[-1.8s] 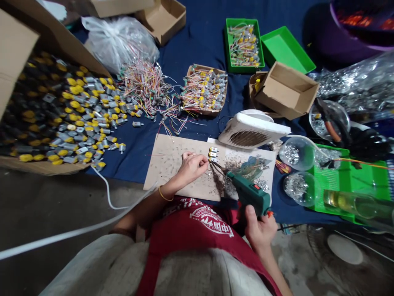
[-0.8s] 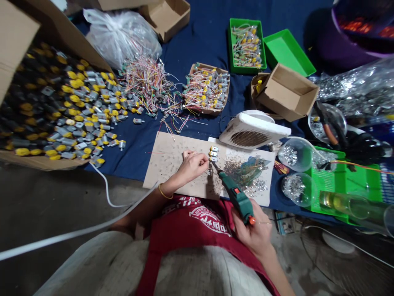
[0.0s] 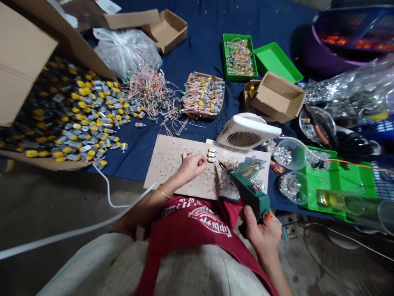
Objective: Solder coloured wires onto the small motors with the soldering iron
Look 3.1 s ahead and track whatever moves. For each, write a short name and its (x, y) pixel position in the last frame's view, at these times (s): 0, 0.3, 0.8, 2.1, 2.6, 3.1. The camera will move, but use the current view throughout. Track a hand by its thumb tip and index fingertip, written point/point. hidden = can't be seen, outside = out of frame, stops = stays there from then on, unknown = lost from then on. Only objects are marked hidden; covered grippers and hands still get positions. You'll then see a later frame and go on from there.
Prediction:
green soldering gun: (251, 193) (252, 193) (254, 194) (266, 186) (278, 193) (290, 200)
small silver motor with yellow cap: (211, 160) (211, 160) (211, 160) (192, 100) hidden hidden
left hand: (204, 163)/(205, 166) (204, 163)/(205, 165) (204, 163)/(204, 165) (194, 104)/(195, 110) (199, 74)/(201, 73) (202, 121)/(204, 121)
right hand: (246, 205)/(242, 203) (248, 204)/(244, 208) (250, 206)/(245, 208) (270, 198)/(255, 203) unknown

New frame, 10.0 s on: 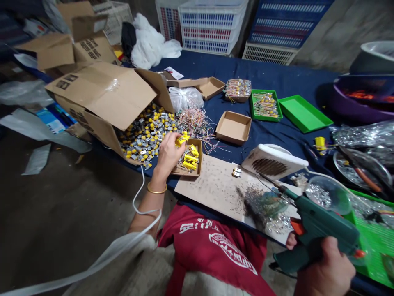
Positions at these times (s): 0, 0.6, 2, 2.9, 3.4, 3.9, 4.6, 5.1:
green soldering gun: (321, 226) (336, 244) (291, 223) (287, 222) (285, 220) (292, 255) (285, 252) (284, 251)
yellow battery wired to a motor: (182, 139) (222, 182) (218, 182) (217, 183) (219, 193) (223, 190) stops
left hand: (183, 143)/(183, 138) (222, 185)/(222, 182) (226, 195)/(226, 192) (221, 193)/(220, 195) (226, 204)/(225, 207) (230, 202)/(230, 207) (234, 205)/(231, 209) (234, 205)/(231, 209)
right hand: (313, 231)/(318, 230) (345, 255)/(318, 246) (299, 230)/(276, 228) (297, 230)/(273, 225) (298, 226)/(269, 220) (298, 265)/(280, 274) (290, 259)/(278, 275) (289, 257)/(274, 274)

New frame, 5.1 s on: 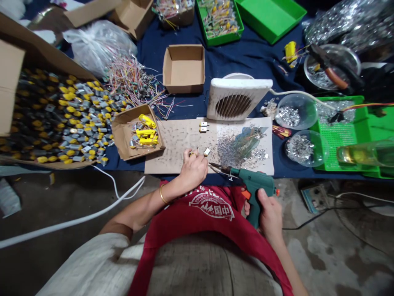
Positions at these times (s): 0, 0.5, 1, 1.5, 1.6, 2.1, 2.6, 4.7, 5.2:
green soldering gun: (255, 184) (255, 184) (257, 186) (322, 207) (330, 207) (349, 210) (349, 204) hidden (274, 168)
left hand: (207, 163)/(205, 167) (205, 163)/(205, 167) (202, 164)/(201, 169) (202, 146)/(201, 146) (207, 146)/(206, 146) (245, 157)/(243, 159) (233, 158)/(234, 161) (183, 160)/(184, 158) (183, 166)/(190, 163)
right hand: (259, 188)/(249, 204) (254, 189)/(245, 206) (257, 190)/(249, 204) (326, 212)/(302, 204) (338, 215)/(311, 204) (359, 217)/(326, 206) (356, 208)/(333, 200) unknown

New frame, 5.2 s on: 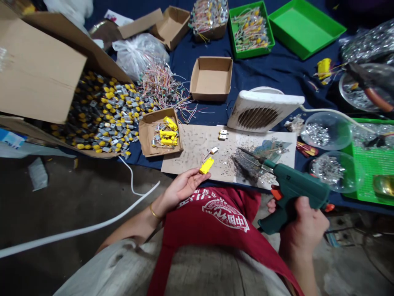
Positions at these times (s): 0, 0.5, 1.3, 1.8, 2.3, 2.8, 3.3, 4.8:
green soldering gun: (297, 187) (262, 161) (244, 155) (241, 154) (238, 152) stops
yellow battery wired to a motor: (207, 165) (211, 166) (220, 170) (218, 171) stops
left hand: (199, 169)/(205, 168) (210, 176)/(202, 161) (216, 168)/(212, 162) (219, 171)/(212, 162) (215, 165)/(216, 162) (213, 166)/(210, 158) (212, 165)/(209, 167) (212, 169)/(212, 172)
right hand: (295, 194)/(291, 202) (273, 164)/(250, 164) (252, 155)/(236, 155) (248, 153)/(231, 155) (245, 152)/(229, 153) stops

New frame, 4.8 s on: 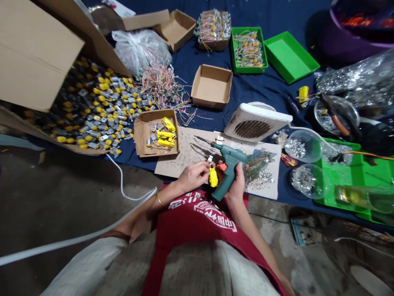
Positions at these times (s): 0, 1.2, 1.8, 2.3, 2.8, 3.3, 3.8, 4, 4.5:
green soldering gun: (232, 160) (278, 188) (262, 197) (260, 194) (257, 192) (253, 190) (245, 192) stops
right hand: (239, 161)/(224, 160) (282, 202)/(275, 208) (261, 209)/(263, 228) (257, 204)/(263, 226) (254, 203)/(262, 224) (250, 201)/(263, 226) (243, 203)/(261, 225) (240, 203)/(259, 224) (245, 206)/(258, 224)

